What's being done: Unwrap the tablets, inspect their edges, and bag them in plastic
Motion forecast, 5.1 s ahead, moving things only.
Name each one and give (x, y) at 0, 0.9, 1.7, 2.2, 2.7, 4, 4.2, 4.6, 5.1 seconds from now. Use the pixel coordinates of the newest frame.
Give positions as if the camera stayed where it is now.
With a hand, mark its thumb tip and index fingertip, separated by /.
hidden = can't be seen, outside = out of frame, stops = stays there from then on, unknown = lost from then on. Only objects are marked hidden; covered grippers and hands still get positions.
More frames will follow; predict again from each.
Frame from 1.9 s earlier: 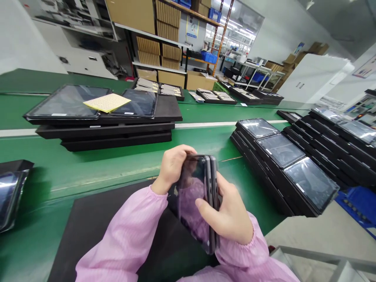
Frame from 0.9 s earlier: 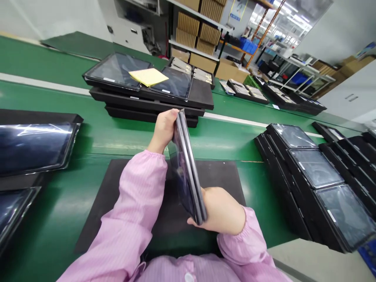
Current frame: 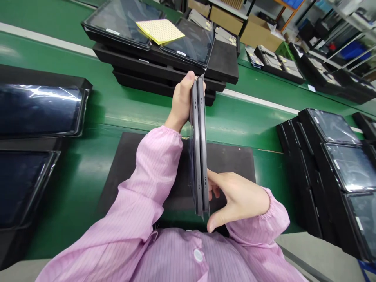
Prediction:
pair of film-wrapped gray tablets: (199, 147) (203, 148) (205, 153) (208, 163) (215, 171) (218, 187) (217, 192) (217, 194) (213, 195)
left hand: (178, 49)/(201, 95) (192, 55)/(204, 96) (198, 56)/(207, 97) (212, 62)/(214, 103) (234, 72)/(223, 110) (260, 81)/(233, 127) (265, 90)/(235, 131) (271, 97)/(235, 133) (262, 72)/(234, 131)
right hand: (199, 239)/(196, 189) (210, 187)/(198, 184) (208, 192)/(198, 152) (207, 199)/(202, 150) (215, 195)/(206, 150) (206, 216)/(207, 174) (203, 219)/(209, 179) (201, 223)/(213, 184) (201, 217)/(210, 178)

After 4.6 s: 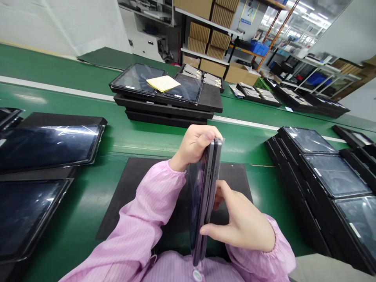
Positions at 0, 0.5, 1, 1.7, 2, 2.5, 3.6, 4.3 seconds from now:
pair of film-wrapped gray tablets: (205, 197) (202, 200) (204, 198) (207, 190) (205, 183) (205, 181) (210, 175) (210, 168)
left hand: (217, 131)/(215, 151) (213, 119)/(214, 149) (217, 117)/(214, 147) (217, 110)/(216, 138) (210, 109)/(212, 135) (209, 108)/(212, 134) (209, 107)/(208, 131) (204, 109)/(205, 127)
right hand: (196, 229)/(205, 195) (196, 226)/(203, 190) (202, 220)/(204, 190) (202, 207)/(205, 182) (198, 200)/(201, 174) (197, 197)/(201, 171) (221, 184)/(213, 174) (221, 179)/(207, 168)

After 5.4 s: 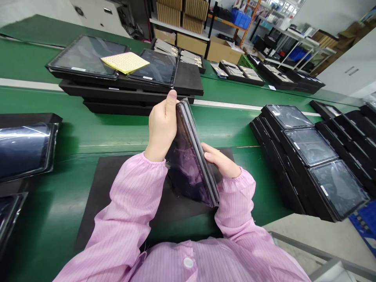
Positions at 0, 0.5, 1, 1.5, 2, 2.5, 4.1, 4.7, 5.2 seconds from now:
pair of film-wrapped gray tablets: (191, 156) (192, 160) (193, 161) (196, 173) (205, 139) (189, 176) (188, 151) stops
left hand: (174, 87)/(184, 108) (176, 88)/(186, 110) (183, 92)/(189, 115) (197, 100)/(204, 122) (162, 84)/(175, 101) (181, 92)/(173, 130) (177, 94)/(174, 121) (175, 91)/(173, 119) (173, 94)/(174, 118)
right hand: (200, 153)/(192, 156) (202, 157)/(193, 158) (208, 161)/(199, 159) (193, 173)/(195, 163) (194, 171)/(197, 182) (173, 225)/(177, 165) (202, 167)/(182, 140) (201, 193)/(185, 142) (185, 198)/(178, 152)

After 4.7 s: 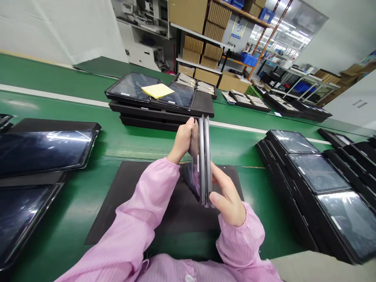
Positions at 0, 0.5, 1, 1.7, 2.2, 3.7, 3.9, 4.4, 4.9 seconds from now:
pair of film-wrapped gray tablets: (200, 161) (199, 161) (200, 168) (204, 191) (210, 183) (208, 172) stops
left hand: (194, 115)/(189, 135) (192, 117)/(189, 135) (197, 115)/(192, 139) (214, 129)/(207, 150) (211, 123)/(207, 147) (197, 131)/(192, 145) stops
right hand: (209, 194)/(198, 154) (193, 202)/(192, 161) (200, 221)/(198, 163) (198, 207)/(202, 158) (209, 194)/(206, 155) (232, 158)/(228, 178) (232, 157)/(224, 177) (234, 158)/(228, 176) (232, 157)/(228, 176)

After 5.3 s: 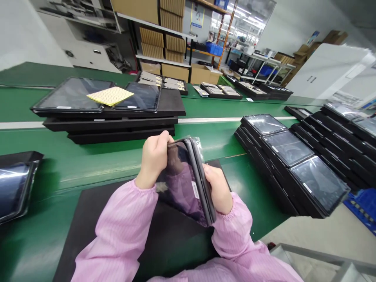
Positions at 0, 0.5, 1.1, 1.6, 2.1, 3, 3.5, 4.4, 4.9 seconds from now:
pair of film-wrapped gray tablets: (185, 181) (183, 190) (183, 170) (156, 172) (154, 189) (151, 183) (154, 185) (154, 181) (155, 181)
left hand: (166, 132)/(168, 152) (167, 134)/(174, 154) (154, 123)/(161, 136) (127, 118)/(142, 132) (142, 121)/(146, 132) (126, 105)/(148, 130) (126, 104)/(152, 131) (126, 105)/(150, 129) (129, 106)/(151, 130)
right hand: (202, 164)/(196, 185) (198, 180)/(181, 193) (191, 178)/(196, 186) (165, 217)/(163, 182) (162, 261)/(158, 194) (168, 220)/(152, 188) (168, 227)/(159, 193) (165, 208)/(159, 189) (166, 210)/(160, 190)

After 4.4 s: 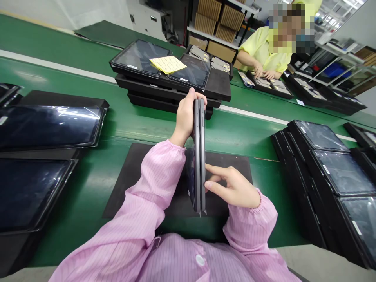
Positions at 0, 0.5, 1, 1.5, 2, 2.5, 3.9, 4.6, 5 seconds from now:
pair of film-wrapped gray tablets: (197, 156) (198, 157) (203, 162) (205, 166) (206, 166) (209, 179) (210, 159) (207, 153) (203, 149)
left hand: (196, 75)/(205, 106) (199, 76)/(206, 106) (206, 81)/(214, 110) (210, 82)/(220, 115) (211, 78)/(221, 115) (223, 82)/(230, 129) (206, 94)/(218, 116) (211, 94)/(215, 111) (203, 92)/(204, 108)
right hand: (201, 184)/(195, 164) (202, 186)/(195, 166) (207, 186)/(199, 174) (209, 187)/(201, 181) (210, 189)/(202, 182) (208, 203)/(207, 203) (226, 171)/(216, 177) (227, 162)/(216, 167) (224, 156)/(212, 157)

